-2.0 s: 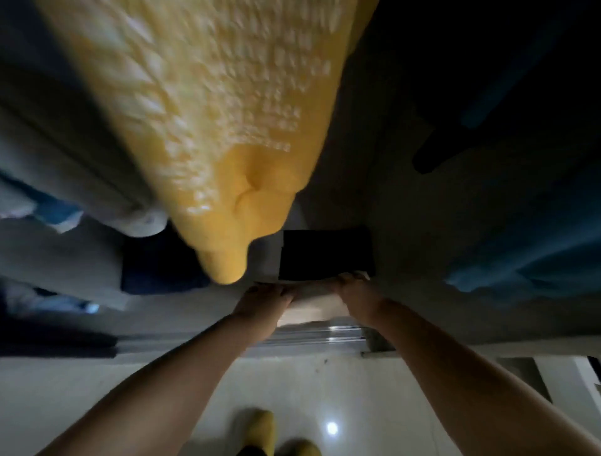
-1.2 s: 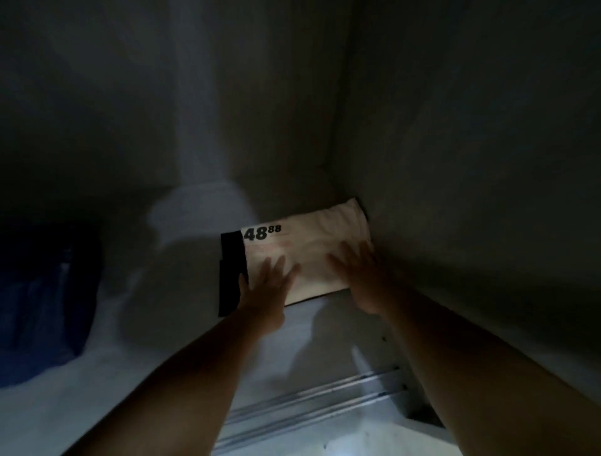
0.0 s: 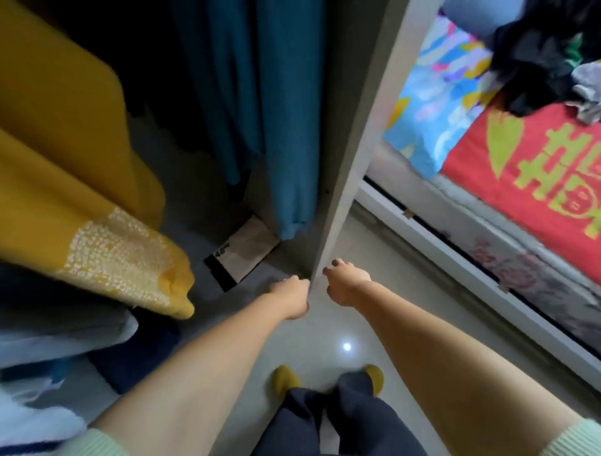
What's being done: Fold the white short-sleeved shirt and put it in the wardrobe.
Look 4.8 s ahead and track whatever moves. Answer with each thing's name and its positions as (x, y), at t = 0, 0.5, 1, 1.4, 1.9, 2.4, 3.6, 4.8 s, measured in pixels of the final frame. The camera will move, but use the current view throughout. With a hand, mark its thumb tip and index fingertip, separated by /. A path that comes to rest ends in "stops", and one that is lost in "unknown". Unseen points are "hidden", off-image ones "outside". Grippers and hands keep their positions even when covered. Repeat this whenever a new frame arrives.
left hand: (304, 299)/(304, 285) (468, 228)/(466, 216) outside outside outside outside outside outside
right hand: (335, 283)/(325, 271) (540, 266)/(523, 261) outside outside outside outside outside outside

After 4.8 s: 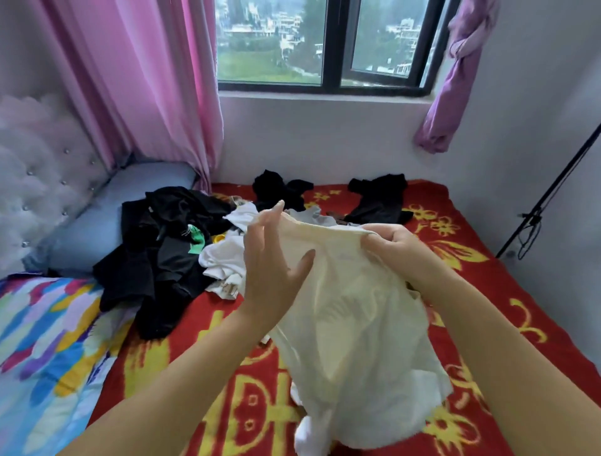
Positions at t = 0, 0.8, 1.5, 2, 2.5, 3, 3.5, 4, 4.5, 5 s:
white T-shirt with faint lettering: (352, 329) (328, 313) (317, 297) (320, 302) (351, 288) (394, 288) (353, 196) (348, 324) (339, 416) (335, 377)
left hand: (316, 248)/(287, 206) (255, 214)/(251, 215) (246, 173)/(250, 183) (331, 174)/(345, 185) (331, 204)/(339, 195) (370, 193)/(361, 194) (372, 75)/(362, 75) (328, 387)/(330, 380) outside (308, 385)/(298, 376)
right hand: (357, 239)/(340, 248) (414, 226)/(412, 236) (413, 183)/(414, 199) (312, 179)/(320, 178) (376, 159)/(349, 137) (424, 187)/(414, 189) (463, 79)/(448, 79) (392, 365)/(378, 363) outside (366, 385)/(366, 372)

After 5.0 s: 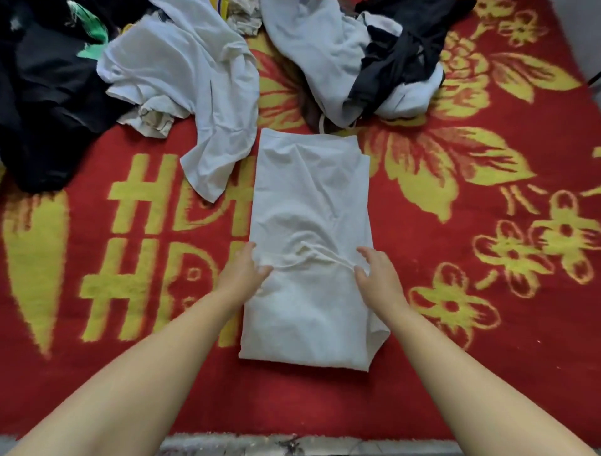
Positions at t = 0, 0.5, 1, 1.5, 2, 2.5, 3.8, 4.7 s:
white T-shirt with faint lettering: (310, 256) (310, 248) (313, 246) (306, 276) (304, 249) (306, 249) (305, 262) (303, 260)
left hand: (271, 263)/(258, 251) (260, 315)/(254, 343) (257, 367)/(280, 317) (248, 369)/(251, 380) (259, 240)/(249, 221) (274, 274)/(261, 242) (293, 196)/(290, 191) (346, 200)/(332, 202)
right hand: (356, 265)/(357, 248) (361, 302)/(365, 305) (345, 395)/(331, 327) (374, 356)/(341, 366) (344, 243)/(349, 218) (342, 261)/(346, 237) (346, 196)/(345, 197) (328, 245)/(328, 243)

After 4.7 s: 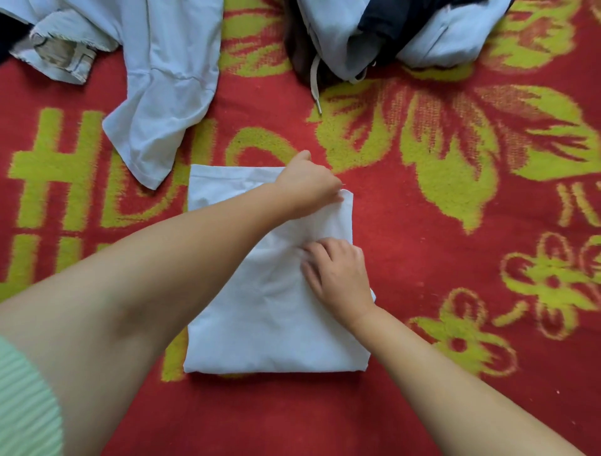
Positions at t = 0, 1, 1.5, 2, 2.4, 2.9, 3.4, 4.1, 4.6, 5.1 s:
white T-shirt with faint lettering: (274, 273) (262, 280) (275, 208) (277, 208) (277, 202) (225, 248) outside hidden hidden outside
left hand: (340, 191)/(321, 191) (199, 334)/(212, 333) (234, 151)/(224, 127) (205, 192)/(184, 164) (232, 248)/(253, 212) (161, 257)/(206, 210) outside unknown
right hand: (307, 258)/(310, 250) (331, 338)/(288, 318) (316, 164)/(318, 138) (343, 197)/(353, 164) (304, 271)/(289, 216) (285, 254)/(255, 211) outside unknown

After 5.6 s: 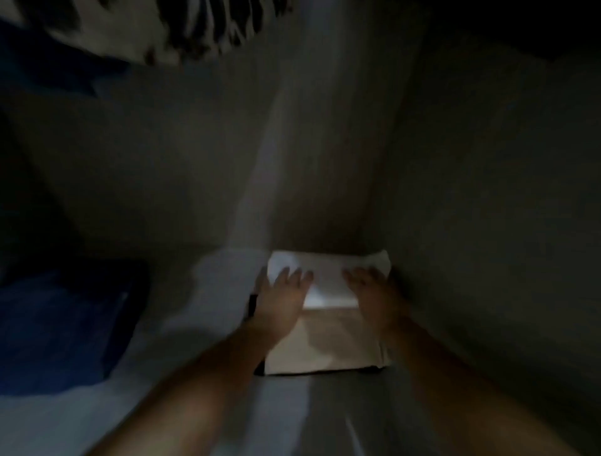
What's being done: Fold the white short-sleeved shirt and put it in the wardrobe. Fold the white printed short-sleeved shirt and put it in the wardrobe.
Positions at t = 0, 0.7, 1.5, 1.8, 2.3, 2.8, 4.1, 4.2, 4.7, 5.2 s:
white T-shirt with faint lettering: (328, 279) (327, 312) (345, 274) (345, 274) hidden hidden hidden hidden hidden hidden
left hand: (290, 293)/(306, 268) (290, 367)/(312, 323) unknown
right hand: (357, 314)/(348, 293) (356, 373)/(342, 327) unknown

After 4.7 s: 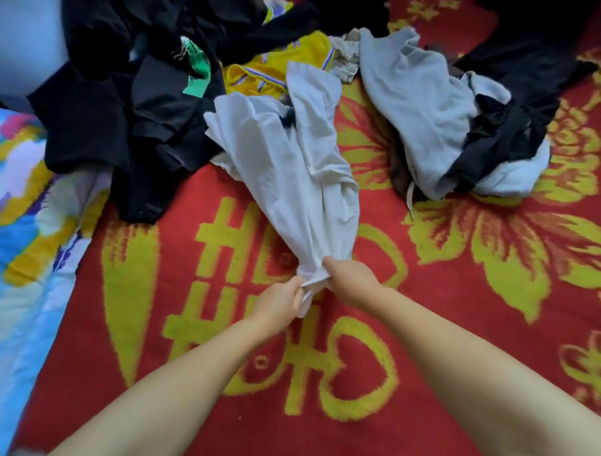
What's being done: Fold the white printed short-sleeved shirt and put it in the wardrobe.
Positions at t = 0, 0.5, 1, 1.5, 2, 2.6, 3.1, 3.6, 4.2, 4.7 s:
white T-shirt with black print: (296, 179) (309, 284) (384, 351) (441, 392) (377, 319) (426, 402) (391, 374) (377, 427) (355, 312) (444, 253)
left hand: (300, 286)/(301, 290) (375, 436)/(366, 354) unknown
right hand: (327, 275)/(329, 272) (353, 373)/(354, 393) outside/(527, 441) unknown

